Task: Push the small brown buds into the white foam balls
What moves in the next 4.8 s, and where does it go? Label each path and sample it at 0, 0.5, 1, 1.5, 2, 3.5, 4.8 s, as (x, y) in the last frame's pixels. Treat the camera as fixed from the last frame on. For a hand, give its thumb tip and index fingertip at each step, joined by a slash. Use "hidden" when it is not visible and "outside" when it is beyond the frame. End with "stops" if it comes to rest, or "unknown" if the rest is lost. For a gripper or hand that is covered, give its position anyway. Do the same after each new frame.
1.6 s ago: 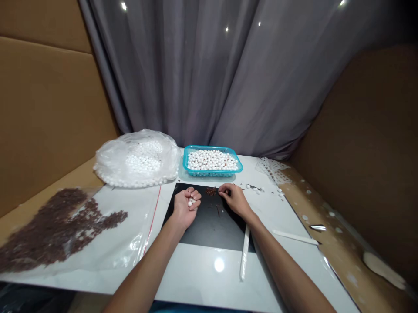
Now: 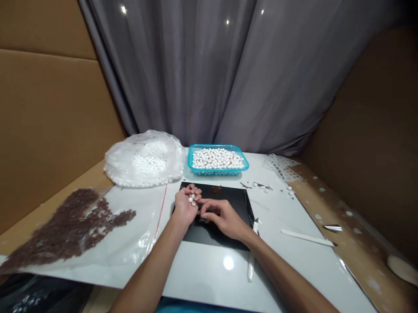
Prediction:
handful of white foam balls: (192, 199) (197, 197) (194, 200) hidden hidden (221, 206) (222, 208)
pinch of small brown buds: (199, 204) (197, 210) (202, 209) (254, 213) (252, 208) (226, 203) (226, 205)
left hand: (194, 192)/(188, 189) (200, 192)/(195, 188) (198, 191)/(194, 189) (229, 211)/(225, 208) (236, 222)/(226, 217) (223, 191)/(223, 210) (223, 194)/(223, 211)
right hand: (203, 215)/(204, 219) (202, 213)/(199, 218) (203, 206)/(204, 210) (253, 208)/(253, 210) (252, 205)/(251, 208) (229, 199)/(228, 203) (226, 201)/(227, 205)

